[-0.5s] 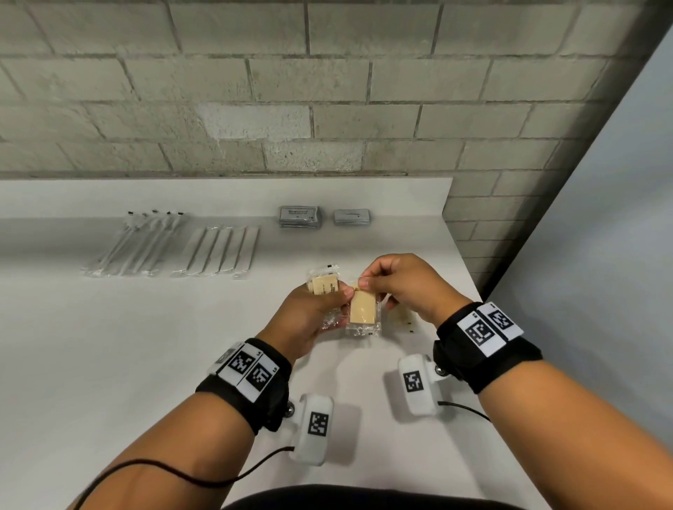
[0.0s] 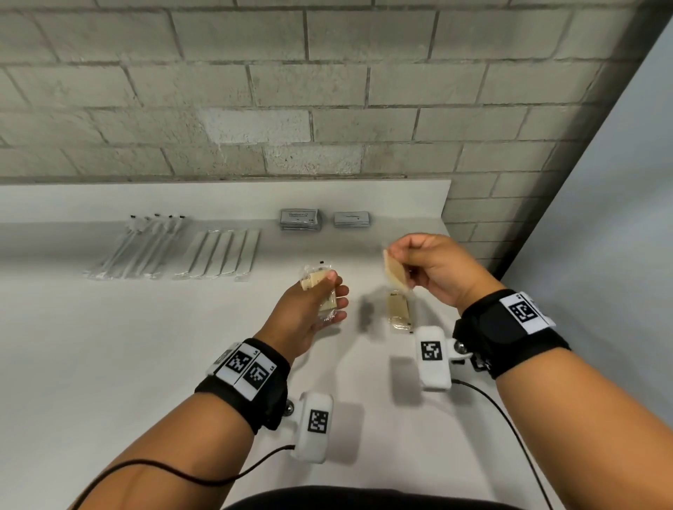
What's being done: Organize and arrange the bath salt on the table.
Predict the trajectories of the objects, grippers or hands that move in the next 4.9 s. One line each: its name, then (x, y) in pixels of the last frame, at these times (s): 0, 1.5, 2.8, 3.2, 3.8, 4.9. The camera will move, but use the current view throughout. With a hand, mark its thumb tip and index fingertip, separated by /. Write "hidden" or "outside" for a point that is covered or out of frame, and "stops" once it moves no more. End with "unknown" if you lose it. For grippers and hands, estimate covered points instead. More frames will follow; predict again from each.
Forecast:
beige bath salt packet: (319, 286) (352, 279) (403, 291) hidden hidden hidden
beige bath salt packet: hidden (324, 292) (328, 309) (342, 288) (359, 295) (399, 300)
left hand: (337, 275)/(341, 281) (352, 290)/(352, 283) (339, 291)/(348, 291) (334, 280)/(330, 276) (346, 288)/(346, 284) (381, 295)/(389, 302)
right hand: (386, 253)/(389, 257) (362, 283)/(366, 285) (401, 283)/(402, 273) (363, 272)/(364, 274) (365, 272)/(362, 275) (400, 285)/(415, 293)

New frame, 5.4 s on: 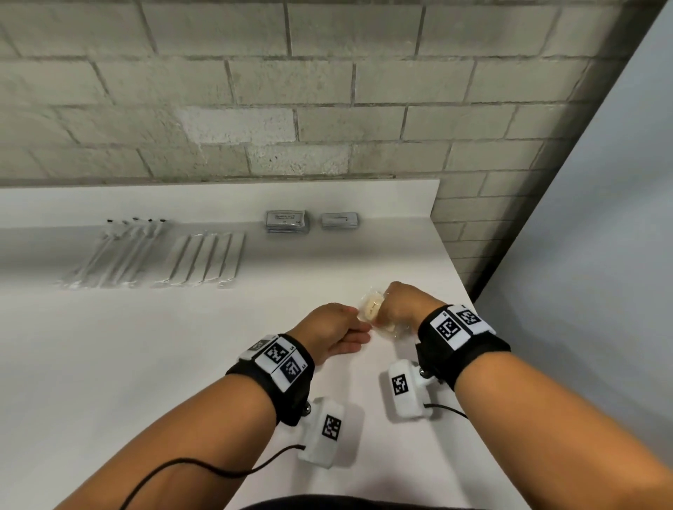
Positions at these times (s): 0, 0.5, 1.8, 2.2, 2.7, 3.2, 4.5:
stack of beige bath salt packets: (375, 311) (379, 321) (360, 312) (357, 312) (363, 331) (371, 332) (389, 209)
left hand: (361, 318)/(364, 316) (361, 323)/(368, 323) (351, 325)/(346, 282) (350, 316)/(348, 282) (334, 312)/(335, 320) (359, 332)/(361, 339) (382, 231)/(374, 234)
right hand: (370, 327)/(379, 315) (377, 322)/(394, 315) (366, 320)/(367, 286) (362, 318)/(367, 283) (367, 322)/(373, 324) (379, 330)/(385, 333) (395, 226)/(397, 226)

